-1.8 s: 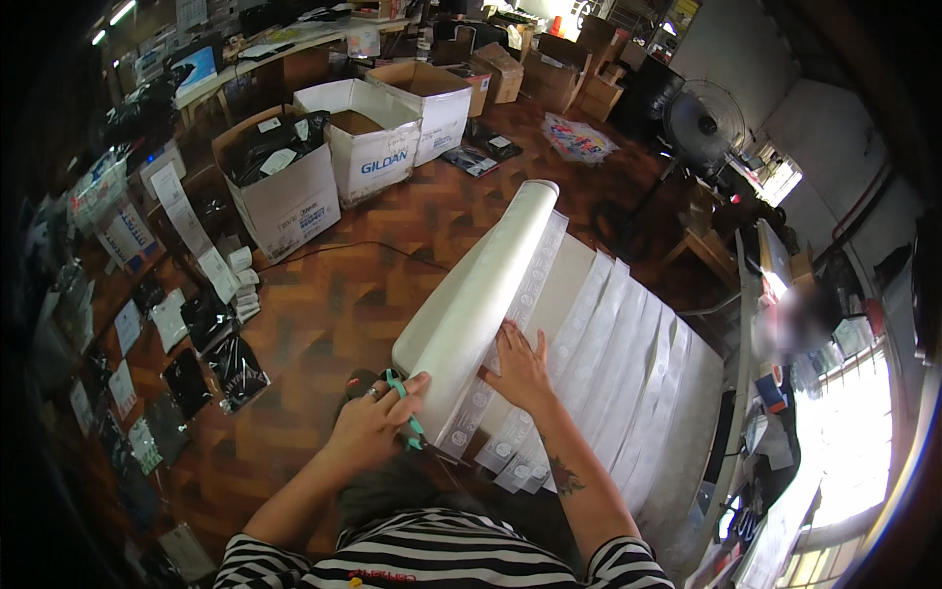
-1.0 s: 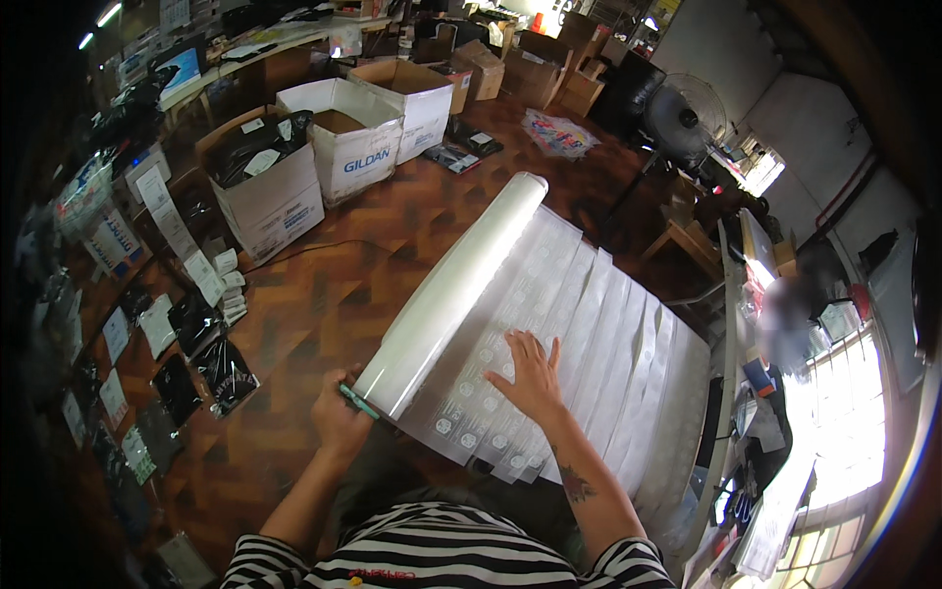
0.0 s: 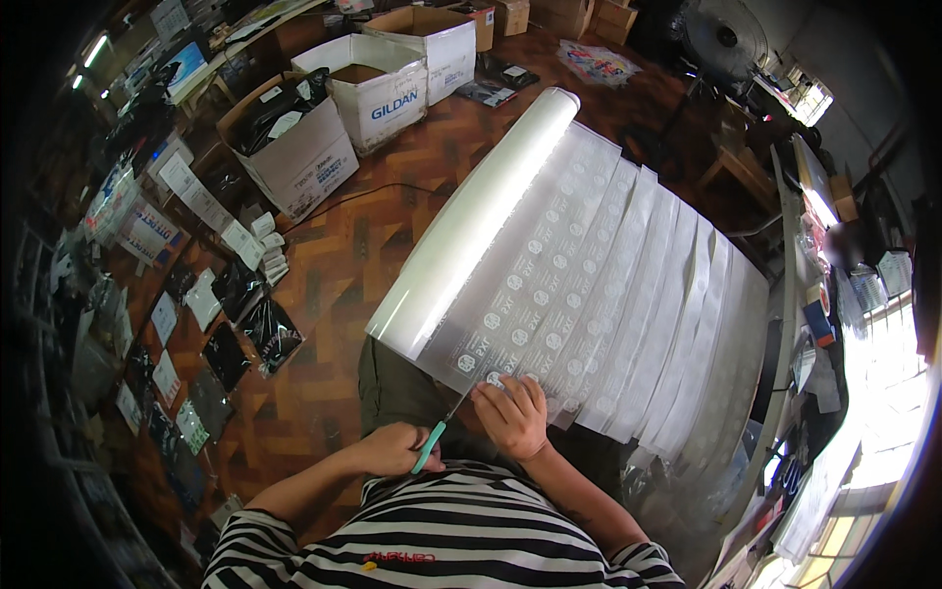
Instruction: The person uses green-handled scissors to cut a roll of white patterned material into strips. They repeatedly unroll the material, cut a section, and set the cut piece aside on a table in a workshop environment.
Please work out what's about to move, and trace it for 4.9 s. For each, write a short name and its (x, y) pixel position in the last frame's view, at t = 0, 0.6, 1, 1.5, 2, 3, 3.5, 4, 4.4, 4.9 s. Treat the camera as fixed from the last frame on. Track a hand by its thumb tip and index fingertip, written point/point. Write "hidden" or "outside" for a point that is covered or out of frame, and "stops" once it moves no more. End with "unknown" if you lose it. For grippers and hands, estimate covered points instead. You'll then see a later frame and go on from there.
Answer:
green-handled scissors: (440, 428) (440, 427) (450, 407) (465, 385) (470, 390) (485, 366) (494, 337) (501, 327) (510, 318) (521, 306)
left hand: (444, 469)/(429, 462) (442, 465)/(431, 461) (452, 445)/(438, 445) (465, 427)/(452, 431) (478, 426)/(475, 437) (485, 404)/(475, 414) (493, 374)/(485, 386) (502, 361)/(495, 371) (515, 350)/(510, 361) (526, 338)/(520, 348)
right hand: (479, 405)/(482, 394) (478, 403)/(481, 396) (480, 410)/(478, 396) (483, 412)/(478, 395) (502, 406)/(513, 348) (509, 385)/(504, 356) (504, 385)/(501, 357) (509, 386)/(509, 371) stops

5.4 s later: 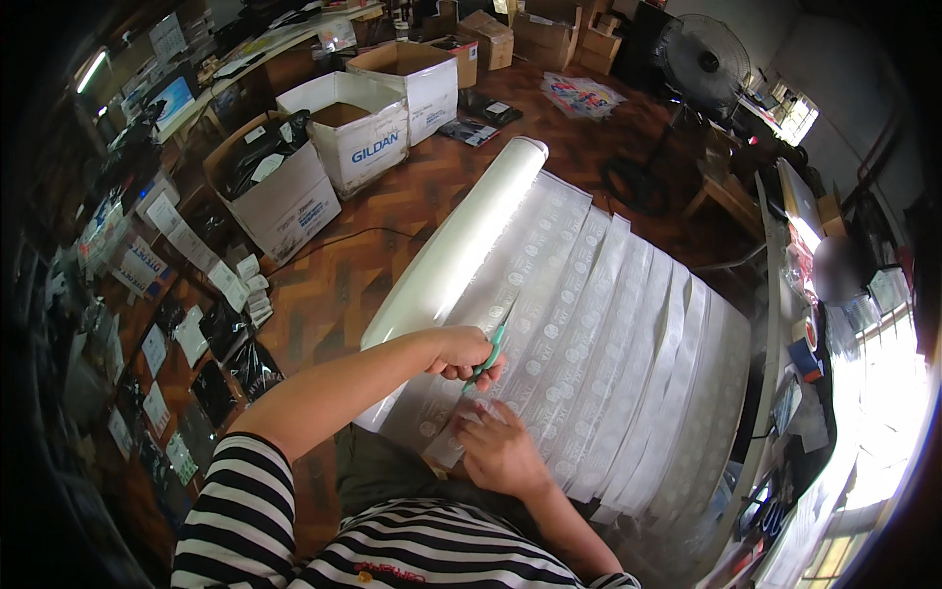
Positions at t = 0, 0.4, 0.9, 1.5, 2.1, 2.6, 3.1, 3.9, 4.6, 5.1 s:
green-handled scissors: (496, 340) (496, 337) (503, 325) (519, 294) (537, 260) (546, 241) (565, 190) (255, 349) (305, 366) (345, 401)
white patterned film strip: hidden hidden hidden hidden hidden hidden (530, 283) (537, 319) (574, 328) (539, 318)
left hand: (499, 371)/(492, 380) (497, 368)/(488, 376) (503, 357)/(495, 365) (523, 322)/(516, 330) (542, 287)/(534, 295) (553, 264)/(546, 270) (577, 210)/(571, 213) (302, 362)/(298, 361) (334, 363)/(327, 360) (379, 395)/(368, 380)
right hand: (477, 452)/(467, 433) (532, 314)/(549, 281) (521, 322)/(546, 284) (525, 336)/(546, 284) (515, 329)/(542, 290) (515, 329)/(544, 290) (512, 332)/(542, 291) (579, 217)/(598, 209) (616, 213)/(631, 192) (502, 362)/(517, 330)

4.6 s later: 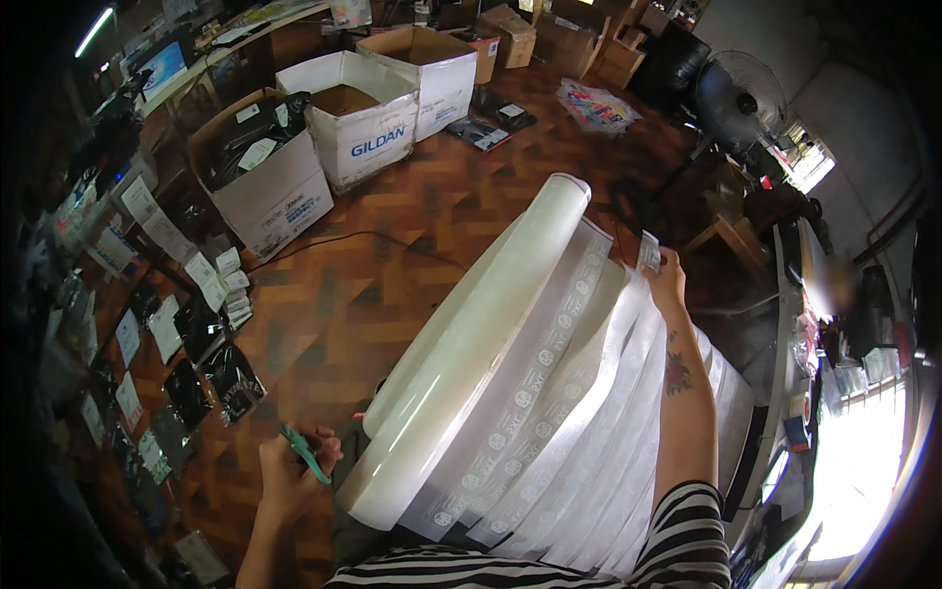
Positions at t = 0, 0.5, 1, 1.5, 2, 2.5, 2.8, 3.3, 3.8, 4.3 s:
green-handled scissors: (299, 446) (354, 503) (355, 486) (348, 466) (310, 518) (373, 545) (389, 541) (402, 531) (417, 510) (427, 517)
roll of white patterned film: (478, 346) (474, 340) (462, 343) (460, 327) (459, 335) stops
white patterned film strip: (581, 383) (560, 389) stops
left hand: (332, 442)/(324, 439) (392, 494)/(380, 481) (382, 495)/(357, 476) (378, 486)/(336, 454) (353, 512)/(309, 488) (380, 579)/(368, 558) (398, 574)/(387, 560) (419, 562)/(395, 565) (434, 540)/(408, 546) (445, 538)/(429, 542)
right hand: (642, 267)/(661, 246) (517, 439)/(536, 407) (476, 477)/(495, 446) (538, 451)/(533, 428) (525, 519)/(529, 488) (438, 523)/(444, 527) (439, 505)/(430, 501) (426, 499)/(417, 502) (425, 502)/(416, 505) (467, 498)/(480, 473)

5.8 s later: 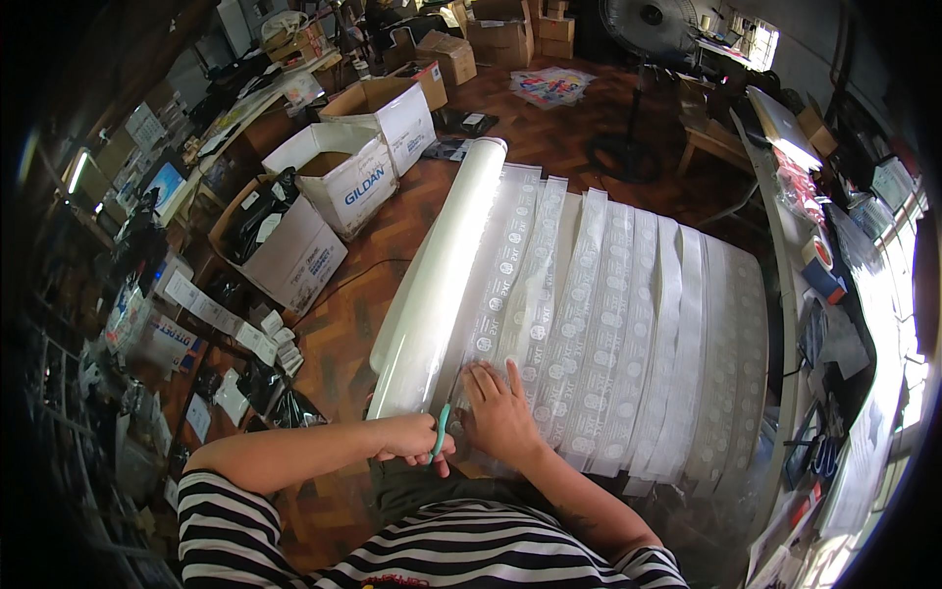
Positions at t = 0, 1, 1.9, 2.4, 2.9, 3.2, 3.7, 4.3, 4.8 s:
green-handled scissors: (443, 418) (457, 363) (484, 268) (504, 202) (536, 223) (523, 369) (499, 375) (448, 358) (500, 398)
white patterned film strip: (531, 302) (531, 302) (531, 302) (531, 302) (531, 302) (531, 302) (544, 263) (553, 278) (568, 307)
left hand: (457, 447)/(446, 460) (468, 386)/(464, 395) (496, 287)/(488, 294) (513, 221)/(506, 223) (533, 249)/(511, 237) (502, 379)/(490, 353) (488, 375)/(485, 356) (465, 355)/(452, 347) (486, 405)/(483, 378)
right hand: (464, 414)/(471, 376) (469, 419)/(467, 383) (465, 418)/(466, 385) (461, 420)/(464, 385) (533, 328)/(533, 312) (579, 201)/(590, 198) (563, 181)/(565, 184) (574, 193)/(580, 175) (552, 188)/(557, 175)

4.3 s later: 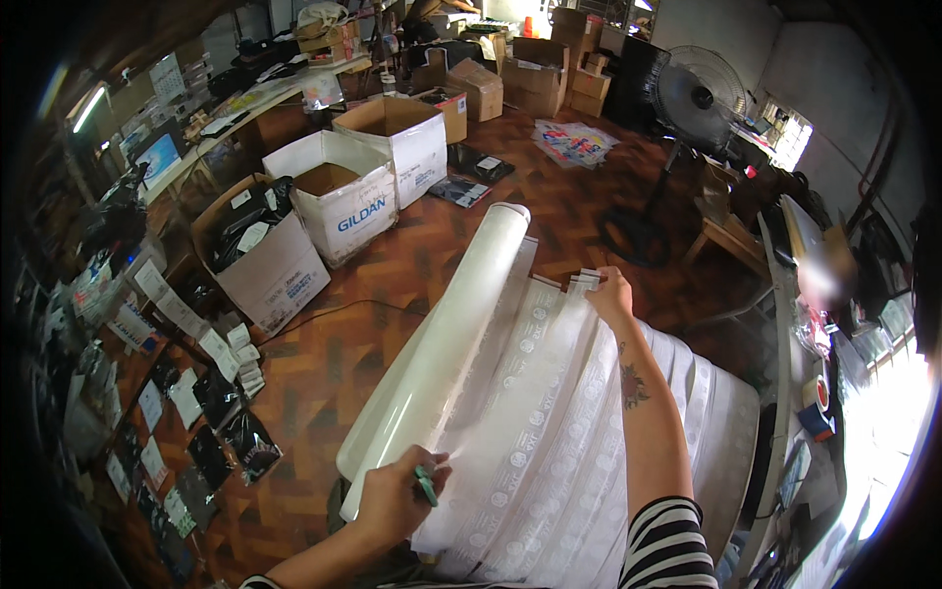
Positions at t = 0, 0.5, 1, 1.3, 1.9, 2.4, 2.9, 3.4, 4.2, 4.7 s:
green-handled scissors: (424, 480) (471, 517) (465, 521) (469, 532) (462, 448) (442, 506) (468, 547) (432, 558) (500, 502) (513, 444)
white patterned film strip: (549, 395) (561, 436) stops
white patterned film strip: (505, 398) (505, 398) (504, 385) (531, 396) (537, 395) (544, 397) (523, 410) (534, 433) stops
left hand: (443, 479)/(430, 470) (456, 521)/(456, 495) (455, 526)/(446, 488) (456, 535)/(453, 490) (505, 456)/(471, 410) (469, 525)/(447, 509) (464, 566)/(447, 535) (445, 581)/(414, 543) (498, 504)/(508, 482) (528, 463)/(516, 430)
right hand: (588, 292)/(599, 273) (567, 286)/(576, 271) (551, 260)/(552, 257) (584, 271)/(588, 269) (572, 280)/(566, 268) (597, 270)/(600, 268) (580, 290)/(587, 286) (523, 351)/(543, 325) (681, 471)/(701, 445) (710, 500)/(726, 472)

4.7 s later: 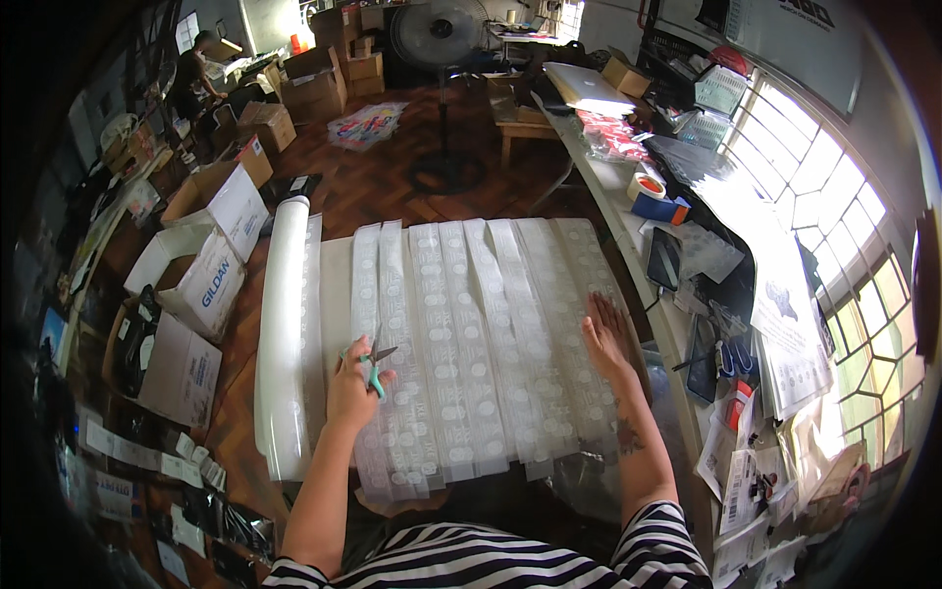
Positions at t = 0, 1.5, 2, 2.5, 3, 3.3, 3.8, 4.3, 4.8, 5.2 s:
green-handled scissors: (371, 365) (279, 465) (297, 483) (282, 498) (395, 558) (425, 537) (435, 529) (432, 501) (423, 464) (420, 438)
roll of white patterned film: (284, 331) (267, 357) (280, 364) (281, 348) stops
left hand: (393, 375)/(367, 354) (294, 459)/(259, 442) (292, 467)/(272, 461) (298, 492)/(268, 483) (414, 581)/outside (447, 551)/(431, 572) (465, 546)/(451, 569) (459, 517)/(460, 516) (447, 485)/(444, 500) (446, 459)/(433, 477)
right hand: (584, 322)/(595, 294) (315, 329)/(333, 338) (464, 346)/(472, 362) (470, 440)/(469, 447) (449, 481)/(443, 484) (444, 475)/(441, 477) (441, 483)/(437, 486) (442, 485)/(436, 486) (440, 487)/(432, 490) (437, 490)/(430, 494)

